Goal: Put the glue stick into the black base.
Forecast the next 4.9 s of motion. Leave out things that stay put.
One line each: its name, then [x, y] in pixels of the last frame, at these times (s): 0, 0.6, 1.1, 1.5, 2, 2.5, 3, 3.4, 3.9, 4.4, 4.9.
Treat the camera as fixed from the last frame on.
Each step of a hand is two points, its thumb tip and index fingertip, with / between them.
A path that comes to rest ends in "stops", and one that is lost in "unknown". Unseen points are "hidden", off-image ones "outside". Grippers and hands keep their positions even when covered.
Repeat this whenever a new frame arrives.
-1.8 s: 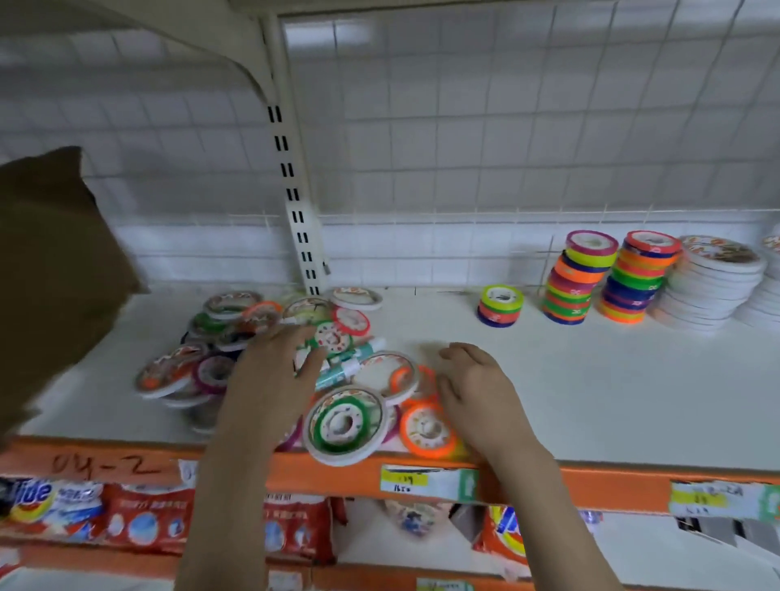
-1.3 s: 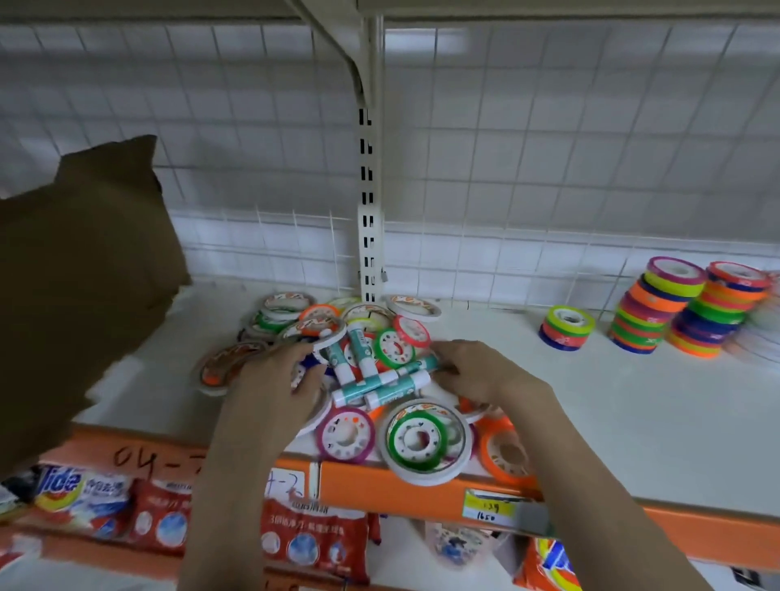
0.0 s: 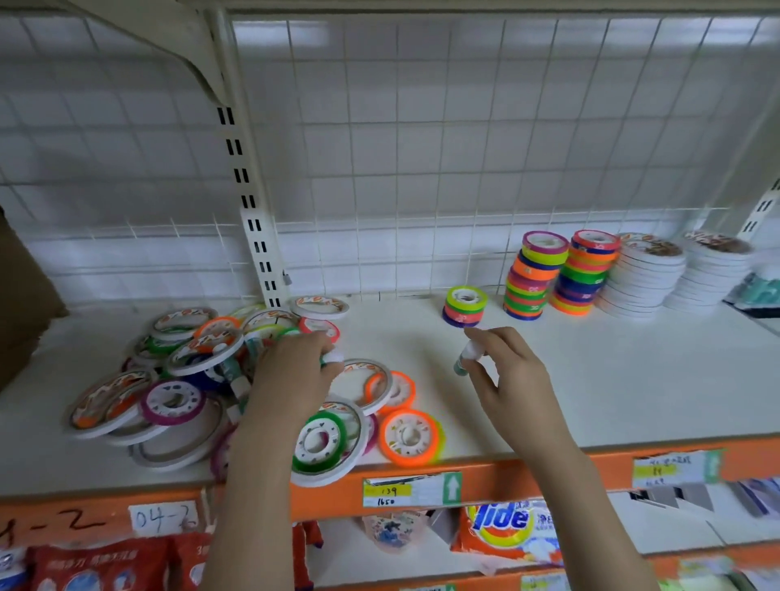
teal and white glue stick: [468, 357] [646, 346] [654, 336] [724, 329] outside outside outside stops
teal and white glue stick: [329, 358] [550, 360] [551, 350] [615, 344] outside outside outside outside outside outside outside
left hand: [343, 353]/[331, 353] [548, 338]/[544, 313] [552, 337]/[539, 314] [621, 330]/[601, 309] outside outside outside outside outside outside outside
right hand: [472, 360]/[461, 340] [661, 349]/[641, 320] [671, 337]/[649, 304] [742, 323]/[718, 296] outside outside outside outside outside outside outside

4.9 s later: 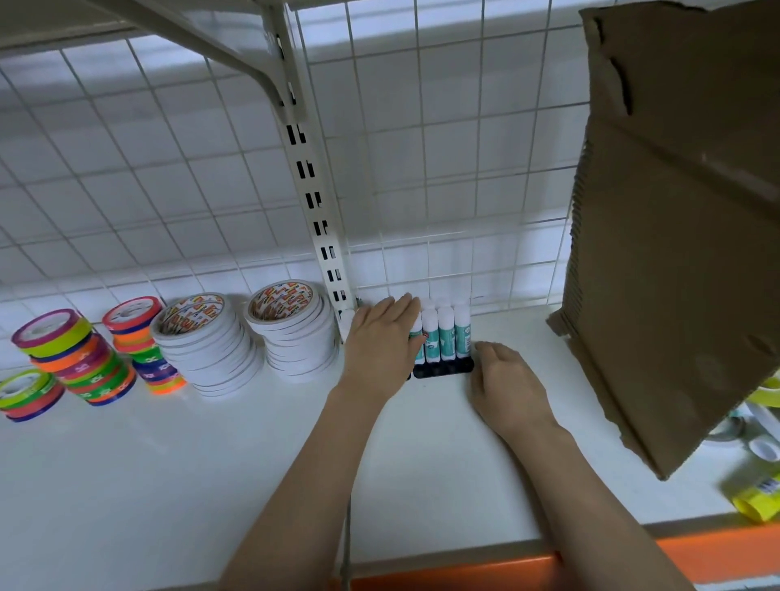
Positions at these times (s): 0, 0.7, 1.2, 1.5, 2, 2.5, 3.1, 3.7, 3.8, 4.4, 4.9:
left hand: [417, 344]/[411, 305] [383, 388]/[373, 352] [24, 530]/[71, 483] outside outside outside outside outside outside outside outside
right hand: [482, 365]/[473, 345] [428, 369]/[438, 340] [173, 517]/[201, 476] [53, 554]/[92, 538] [14, 528]/[54, 497] outside outside outside outside outside outside

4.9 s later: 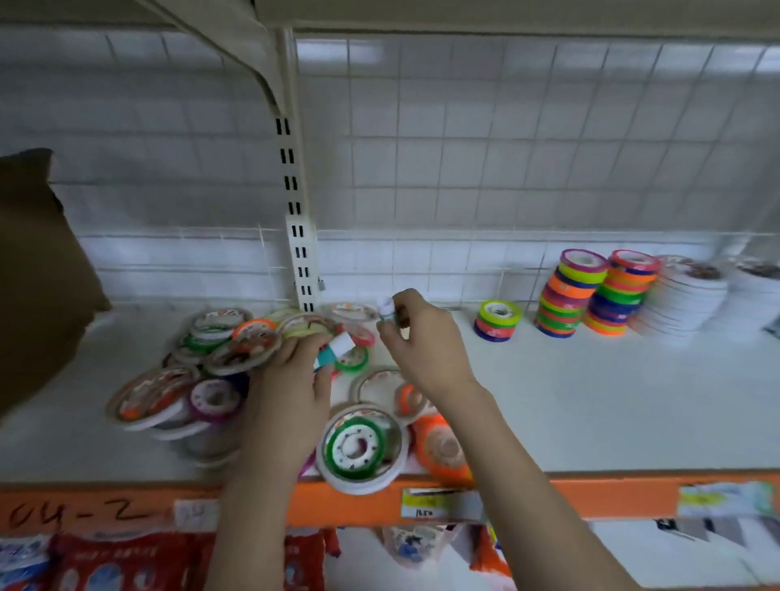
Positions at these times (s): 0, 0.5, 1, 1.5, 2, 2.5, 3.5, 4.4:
teal and white glue stick: [333, 351] [497, 363] [640, 392] [661, 377] outside outside outside outside
teal and white glue stick: [388, 311] [619, 358] [743, 372] [761, 378] outside outside outside outside
left hand: [326, 364]/[328, 334] [512, 365]/[503, 357] [673, 392]/[671, 374] [702, 377]/[705, 360] outside outside outside outside
right hand: [382, 317]/[389, 309] [615, 361]/[612, 338] [754, 383]/[739, 344] [779, 396]/[772, 366] outside outside outside outside

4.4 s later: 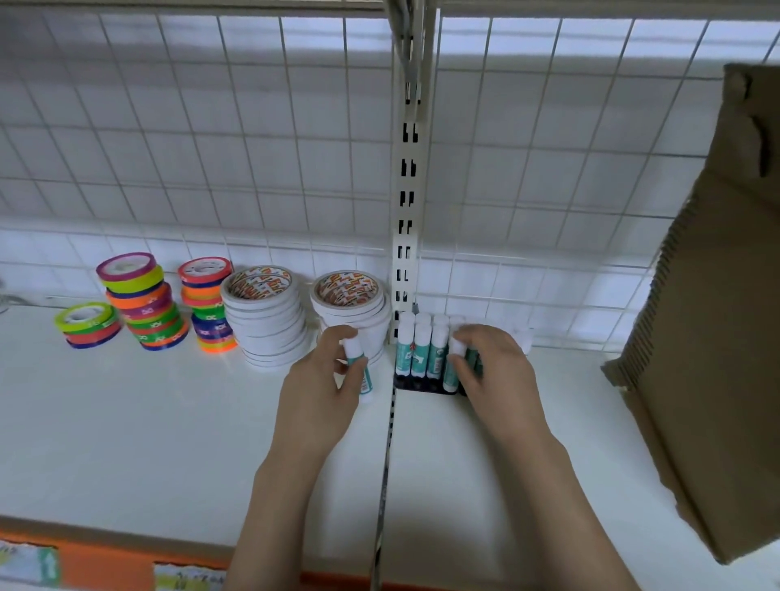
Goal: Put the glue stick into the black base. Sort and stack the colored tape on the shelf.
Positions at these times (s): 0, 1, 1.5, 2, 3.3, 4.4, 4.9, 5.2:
teal and white glue stick: [358, 364] [423, 351] [434, 364] [431, 351] stops
left hand: [362, 358]/[357, 333] [424, 350]/[434, 321] [442, 358]/[432, 337] [433, 380]/[436, 340] [60, 435]/[84, 416] outside outside outside
right hand: [460, 361]/[455, 345] [498, 377]/[500, 338] [515, 421]/[531, 386] [513, 415]/[528, 389] [153, 448]/[195, 426] outside/[48, 383] outside/[30, 386] outside/[22, 380]

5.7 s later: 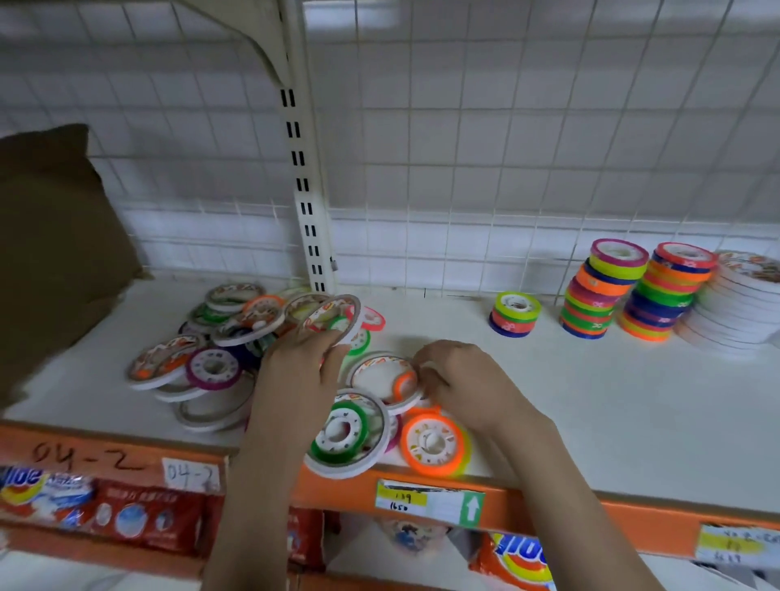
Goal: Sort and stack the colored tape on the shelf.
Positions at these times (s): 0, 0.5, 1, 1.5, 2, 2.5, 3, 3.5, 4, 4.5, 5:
white tape roll: [331, 320] [339, 329] [405, 313] [600, 346] outside [766, 261] stops
white tape roll: [384, 380] [383, 379] [495, 346] [705, 371] outside outside outside outside outside stops
left hand: [343, 345]/[342, 338] [353, 348]/[349, 345] [427, 336]/[414, 337] [641, 374]/[610, 378] outside outside outside [733, 378]/[710, 349] [731, 380]/[706, 358] [732, 378]/[704, 353] [588, 384]/[569, 361]
right hand: [424, 368]/[411, 360] [412, 394]/[396, 385] [508, 373]/[498, 370] [740, 399]/[721, 394] outside outside outside outside outside outside [675, 389]/[649, 385]

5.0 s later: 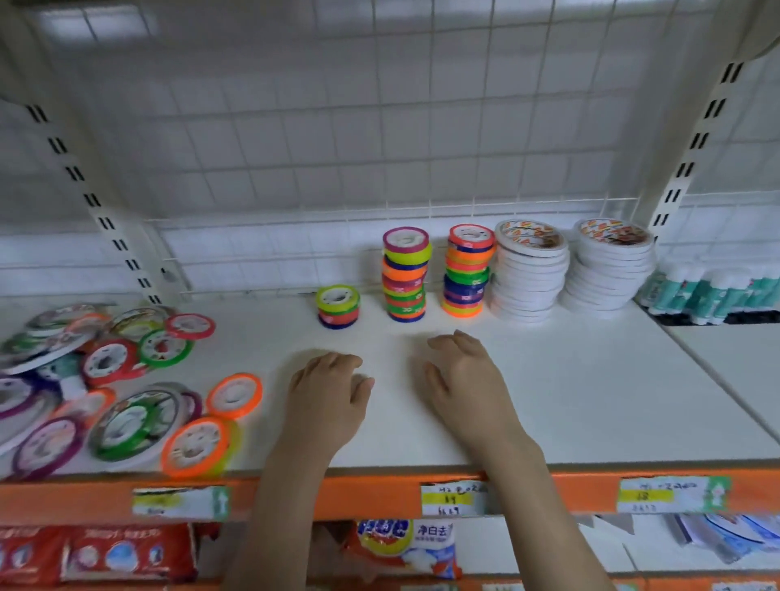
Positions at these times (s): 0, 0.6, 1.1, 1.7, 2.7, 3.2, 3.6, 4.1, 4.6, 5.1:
orange tape roll: [235, 395] [235, 393] [247, 387] [282, 373] [349, 286] [346, 295] [350, 302] stops
green tape roll: [124, 428] [113, 430] [104, 432] [119, 408] [126, 361] [189, 322] [303, 275] [338, 285] [332, 285] [325, 288]
left hand: [367, 367]/[362, 347] [154, 381]/[151, 362] [128, 390]/[131, 383] [134, 404]/[143, 402] [122, 347]/[125, 355] [190, 321]/[195, 325] [303, 281]/[307, 291] [329, 282]/[338, 289] [325, 300]/[337, 286] [233, 354]/[233, 339]
right hand: [430, 363]/[428, 361] [239, 397]/[234, 382] [226, 406]/[229, 380] [265, 399]/[267, 378] [340, 293]/[339, 286] [337, 309]/[331, 290] [379, 351]/[377, 334] [398, 350]/[407, 342] [398, 350]/[406, 337] [349, 352]/[356, 347]

